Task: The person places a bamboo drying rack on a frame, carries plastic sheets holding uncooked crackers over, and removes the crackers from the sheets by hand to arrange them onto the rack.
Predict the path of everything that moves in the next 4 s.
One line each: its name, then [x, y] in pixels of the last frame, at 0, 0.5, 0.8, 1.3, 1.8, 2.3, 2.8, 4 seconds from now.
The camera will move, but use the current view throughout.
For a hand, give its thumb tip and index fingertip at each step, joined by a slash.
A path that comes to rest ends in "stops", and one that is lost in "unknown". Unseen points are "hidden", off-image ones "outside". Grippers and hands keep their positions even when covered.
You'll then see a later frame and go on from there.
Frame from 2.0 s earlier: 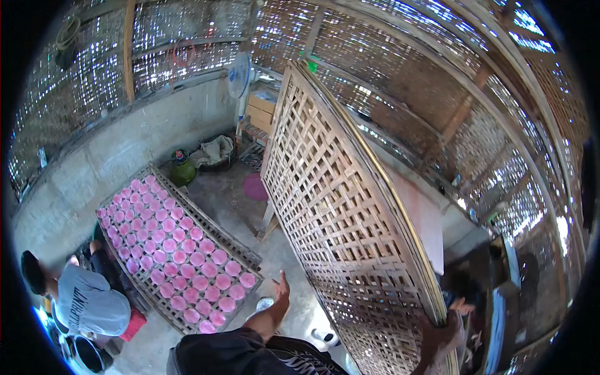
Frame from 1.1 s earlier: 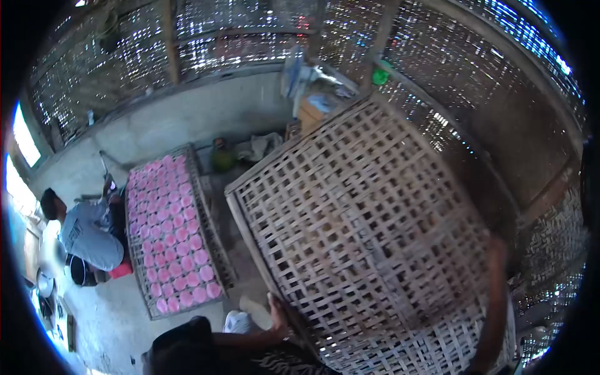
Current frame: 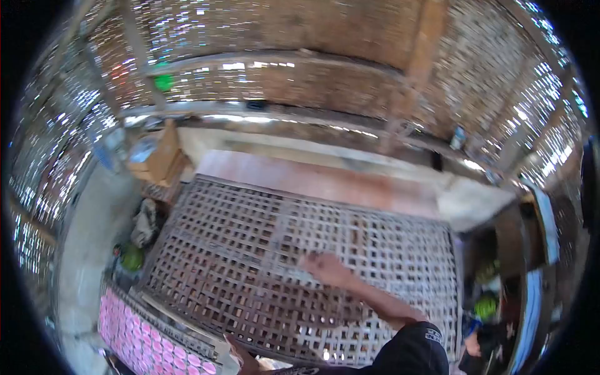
woven bamboo drying rack: [291, 262] [313, 280] [312, 287] [337, 288] [410, 303] [410, 303] [410, 303] hidden
left hand: [224, 335]/[235, 333] [227, 332]/[240, 331] [234, 331]/[247, 336] [243, 329]/[249, 338] outside unknown
right hand: [302, 267]/[313, 272] [341, 360]/[339, 360] [344, 363]/[332, 367] outside outside outside outside unknown

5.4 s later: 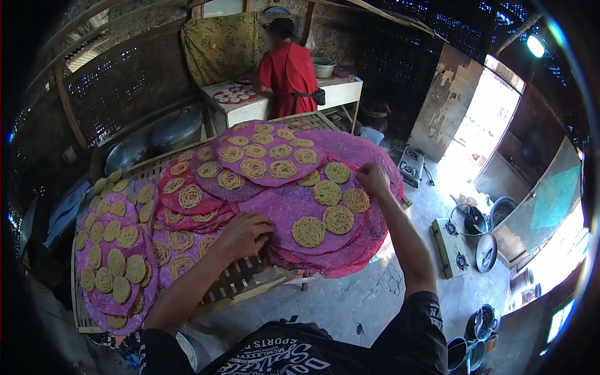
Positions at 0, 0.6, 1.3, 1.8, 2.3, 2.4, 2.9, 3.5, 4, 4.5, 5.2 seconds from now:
pink plastic sheet with six crackers: [314, 208] [315, 204] [319, 199] [340, 194] [321, 230] [320, 233] [336, 222] [300, 159] [63, 235] [101, 263] [105, 257]
left hand: [266, 239]/[270, 230] [263, 243]/[275, 232] [272, 216]/[275, 210] [280, 201]/[284, 197] [305, 289]/[314, 254] [302, 295]/[316, 256] [299, 263]/[313, 251] [172, 169]/[184, 155] [39, 268]/[38, 256] [79, 293]/[75, 293] [80, 273]/[81, 271]
right hand: [357, 175]/[362, 172] [357, 176]/[361, 171] [358, 162]/[361, 162] [380, 165]/[384, 170] [381, 210]/[381, 217] [382, 209]/[382, 215] [387, 186]/[386, 190] [367, 114]/[364, 123] [116, 160]/[117, 164] [135, 234]/[148, 226] [135, 232]/[140, 231]

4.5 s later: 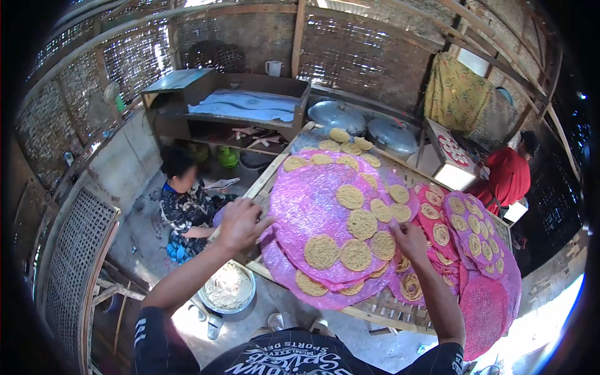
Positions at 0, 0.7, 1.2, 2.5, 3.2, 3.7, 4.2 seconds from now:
pink plastic sheet with six crackers: [333, 220] [338, 217] [360, 216] [341, 219] [340, 167] [335, 226] [332, 227]
bunch of pink plastic cracker sheets: [333, 258] [333, 258] [333, 258] [333, 258] [333, 258] [333, 258] [332, 245]
left hand: [275, 223]/[259, 212] [292, 205]/[289, 200] [333, 235]/[338, 225] [293, 196]/[289, 194] [263, 120]/[268, 123] [279, 196]/[278, 197] [289, 198]/[280, 190]
right hand: [391, 228]/[399, 228] [390, 225]/[389, 226] [393, 224]/[390, 220] [397, 226]/[399, 229] [422, 161]/[416, 163] [396, 238]/[394, 240] [390, 239]/[394, 239]

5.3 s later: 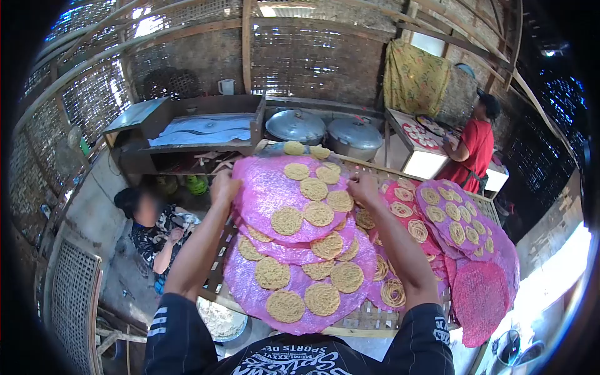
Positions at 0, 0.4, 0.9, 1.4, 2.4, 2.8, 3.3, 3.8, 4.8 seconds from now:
bunch of pink plastic cracker sheets: [298, 234] [297, 237] [297, 237] [297, 237] [297, 237] [297, 237] [302, 234] [296, 223] [303, 237]
pink plastic sheet with nine crackers: [298, 279] [298, 279] [301, 278] [307, 279] [292, 183] [285, 196] [288, 197] [283, 192] [290, 197]
round yellow cracker: hidden hidden hidden [320, 239] [304, 148] [299, 167] stops
round yellow cracker: hidden hidden [344, 245] [347, 246] [333, 159] [322, 177] stops
left hand: [241, 179]/[234, 175] [237, 252]/[224, 247] [233, 257]/[229, 252] [233, 245]/[233, 235] [229, 166]/[226, 160] [271, 263]/[272, 244] [284, 245]/[286, 238] [279, 232]/[279, 226] [238, 187]/[237, 192]
right hand: [348, 180]/[350, 182] [366, 248]/[375, 248] [367, 232]/[369, 235] [380, 231]/[379, 235] [361, 157]/[361, 158] [340, 223]/[344, 210] [336, 255]/[341, 249] [320, 216]/[308, 220] [346, 189]/[344, 199]

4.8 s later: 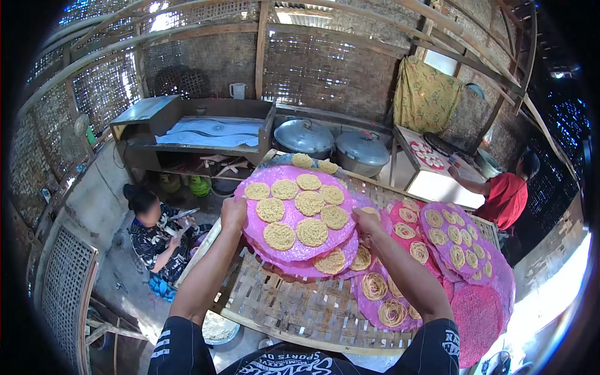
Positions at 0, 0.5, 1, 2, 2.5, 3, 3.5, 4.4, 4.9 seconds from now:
woven bamboo drying rack: [64, 298] [64, 298] [64, 298] [64, 298] [64, 298] [64, 298] [64, 298] [77, 331] [87, 357]
bunch of pink plastic cracker sheets: [305, 251] [303, 251] [320, 241] outside hidden hidden hidden hidden hidden
pink plastic sheet with nine crackers: [295, 211] [296, 212] [295, 199] outside hidden hidden hidden hidden hidden
round yellow cracker: [308, 182] [308, 182] [309, 162] outside hidden hidden [54, 320] stops
round yellow cracker: [331, 194] [332, 193] [332, 164] outside hidden hidden hidden hidden hidden
left hand: [244, 197]/[242, 201] [245, 199]/[245, 198] [238, 156]/[239, 154] unknown
right hand: [353, 207]/[349, 217] [353, 201]/[351, 203] [366, 161]/[359, 163] outside unknown

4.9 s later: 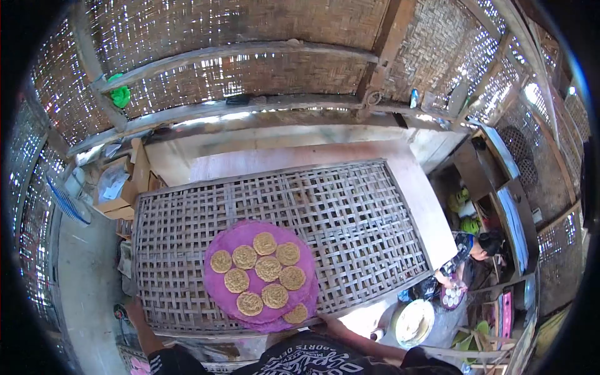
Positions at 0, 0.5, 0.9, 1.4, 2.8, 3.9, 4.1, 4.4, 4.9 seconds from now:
woven bamboo drying rack: [281, 244] [270, 248] [277, 250] stops
bunch of pink plastic cracker sheets: [267, 302] [267, 302] [267, 302] [267, 302] [267, 302] [279, 302] stops
round yellow cracker: [265, 244] [265, 244] [262, 244] [329, 233] [378, 165] stops
round yellow cracker: [288, 253] [288, 253] [288, 253] [288, 253] [381, 180] [386, 177] stops
left hand: [136, 295]/[128, 299] [173, 285]/[167, 280] [261, 249]/[255, 237] [340, 243]/[334, 232] [378, 182]/[372, 181] [243, 307]/[230, 317] [241, 307]/[229, 319] [238, 310]/[225, 320] [243, 306]/[230, 318]
right hand: [319, 310]/[312, 314] [315, 305]/[317, 302] [315, 273]/[314, 266] [334, 226]/[327, 230] [384, 181]/[380, 179] [316, 257]/[313, 246] [299, 260]/[301, 247] stops

